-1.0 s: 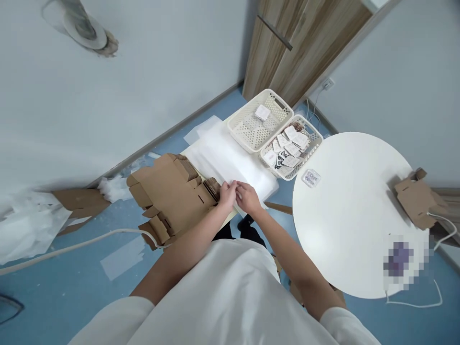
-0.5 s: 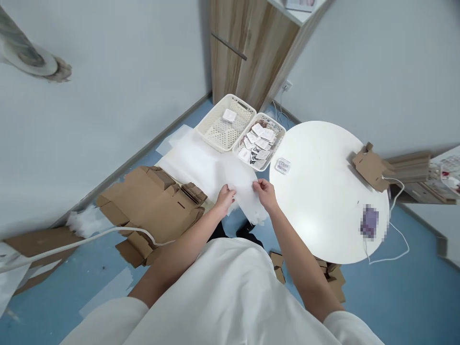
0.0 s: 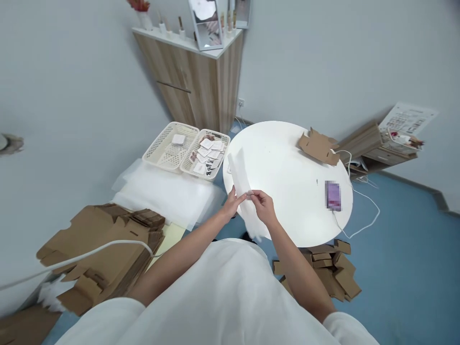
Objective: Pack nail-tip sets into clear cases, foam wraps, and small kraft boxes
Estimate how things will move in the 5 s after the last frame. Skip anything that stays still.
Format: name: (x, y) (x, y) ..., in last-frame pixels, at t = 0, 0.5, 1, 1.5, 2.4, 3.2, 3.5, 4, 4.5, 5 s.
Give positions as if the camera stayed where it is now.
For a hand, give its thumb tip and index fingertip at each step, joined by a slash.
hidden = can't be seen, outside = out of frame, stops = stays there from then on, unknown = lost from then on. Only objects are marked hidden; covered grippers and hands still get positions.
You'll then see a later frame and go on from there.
white foam wrap sheet: (244, 192) (282, 203) (279, 203) (275, 205) (275, 205) (275, 205) (275, 205) (277, 203) (277, 205) (275, 197)
clear case of nail tips: (235, 168) (235, 168) (235, 168) (235, 168) (253, 178) (283, 208) stops
right hand: (252, 196)/(248, 194) (302, 204)/(299, 204) (292, 223)/(290, 212) (291, 216)/(292, 208) (256, 191)/(257, 182) (274, 230)/(276, 224) (278, 225)/(277, 226) (290, 217)/(288, 224) (307, 233)/(303, 222) (295, 220)/(293, 226)

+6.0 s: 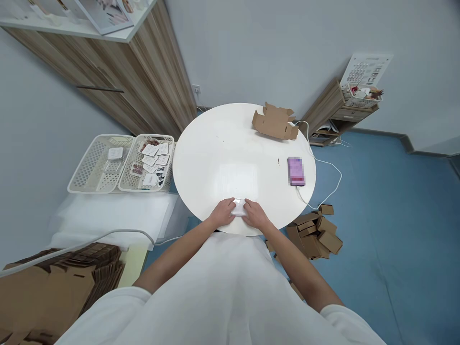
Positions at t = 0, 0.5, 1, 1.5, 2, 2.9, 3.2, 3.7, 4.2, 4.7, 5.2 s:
white foam wrap sheet: (239, 191) (238, 195) (238, 196) (237, 197) (240, 197) (237, 194) (237, 195) (225, 197) (230, 197) stops
left hand: (234, 217)/(237, 209) (239, 210)/(238, 209) (232, 202)/(233, 201) (227, 204)/(230, 197) (237, 215)/(241, 204) (242, 220)/(246, 203) (235, 223)/(237, 208) (216, 207)/(214, 203) (227, 215)/(232, 210) (223, 212)/(228, 205) (225, 213)/(230, 204)
right hand: (244, 217)/(243, 210) (248, 209)/(248, 209) (248, 201)/(247, 201) (248, 199)/(248, 196) (252, 212)/(262, 203) (247, 204)/(245, 199) (246, 210)/(246, 199) (232, 214)/(233, 202) (234, 210)/(232, 203) (233, 207)/(234, 202) (229, 221)/(229, 204)

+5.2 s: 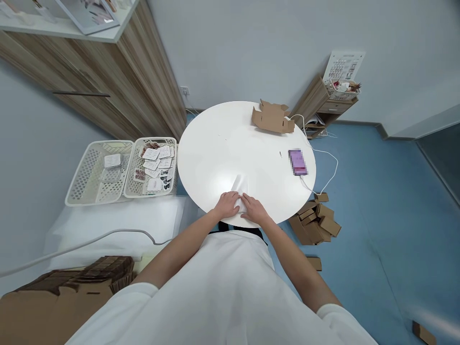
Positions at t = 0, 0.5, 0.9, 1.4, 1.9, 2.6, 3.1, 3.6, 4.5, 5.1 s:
white foam wrap sheet: (239, 194) (239, 200) (238, 197) (237, 197) (237, 195) (197, 170) (192, 164) stops
left hand: (238, 208)/(241, 198) (235, 214)/(236, 208) (232, 199)/(230, 195) (230, 199)/(230, 195) (228, 201)/(225, 198) (194, 181)/(192, 175) (194, 178)/(188, 169) (194, 178)/(186, 170) (209, 195)/(205, 190) (181, 231)/(177, 224)
right hand: (242, 216)/(240, 199) (242, 210)/(242, 211) (244, 196)/(246, 193) (244, 202)/(245, 196) (247, 199)/(247, 195) (205, 175)/(205, 171) (198, 172)/(199, 164) (200, 175)/(203, 166) (236, 187)/(235, 186) (200, 214)/(198, 212)

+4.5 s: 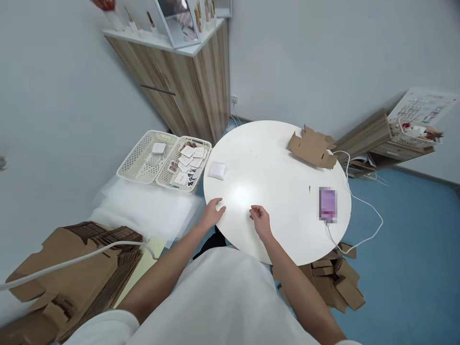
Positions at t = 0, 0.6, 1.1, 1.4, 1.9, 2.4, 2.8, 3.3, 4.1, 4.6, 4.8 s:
small kraft folding box: (63, 266) (63, 266) (63, 266) (74, 272) (68, 280) (57, 280) (73, 286) (110, 264) (235, 231) (274, 226) (276, 222)
left hand: (224, 207)/(222, 200) (188, 234)/(187, 225) (100, 290)/(97, 280) (101, 292)/(102, 284) (91, 298)/(102, 294) (60, 321)/(72, 308) (81, 329)/(95, 317) (96, 324)/(99, 312) (197, 248)/(189, 226) (244, 239)/(239, 229) (248, 230)/(242, 225)
right hand: (251, 210)/(251, 208) (209, 225)/(209, 221) (124, 260)/(118, 250) (113, 271)/(109, 263) (104, 276)/(100, 271) (93, 283)/(102, 260) (63, 272)/(88, 245) (128, 246)/(133, 239) (257, 229)/(258, 221) (297, 229)/(296, 222) (299, 225)/(297, 220)

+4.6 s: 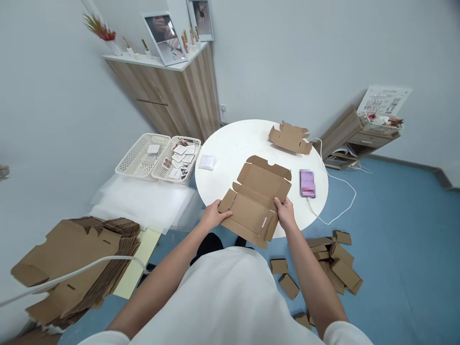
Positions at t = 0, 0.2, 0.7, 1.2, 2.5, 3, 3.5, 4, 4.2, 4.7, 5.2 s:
small kraft folding box: (257, 199) (259, 197) (252, 191) (256, 188) (256, 186) (256, 186) (251, 191) (245, 193) (243, 194) (238, 195) (238, 194)
left hand: (230, 212)/(226, 206) (233, 205)/(230, 203) (227, 193)/(230, 194) (231, 191)/(229, 190) (241, 204)/(248, 199) (241, 204)/(249, 185) (241, 210)/(244, 190) (223, 200)/(220, 197) (224, 200)/(223, 200) (221, 203)/(220, 201) (213, 201)/(217, 194)
right hand: (275, 198)/(275, 195) (277, 196)/(277, 194) (273, 191)/(275, 191) (274, 207)/(280, 202) (270, 186)/(270, 186) (269, 189)/(267, 189) (253, 218)/(255, 192) (246, 217)/(252, 192) (243, 218)/(250, 192) (237, 221)/(243, 195) (237, 220)/(244, 194)

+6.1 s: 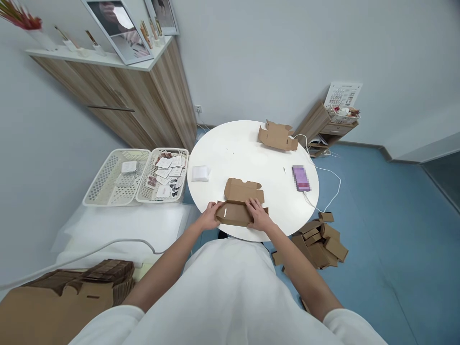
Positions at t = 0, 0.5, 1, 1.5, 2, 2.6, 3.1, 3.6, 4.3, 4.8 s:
left hand: (217, 221)/(222, 204) (218, 216)/(223, 208) (219, 215)/(222, 208) (229, 213)/(226, 204) (223, 213)/(223, 207) (233, 218)/(227, 195) (236, 231)/(234, 200) (237, 230)/(234, 200) (239, 230)/(235, 200) (232, 216)/(230, 207)

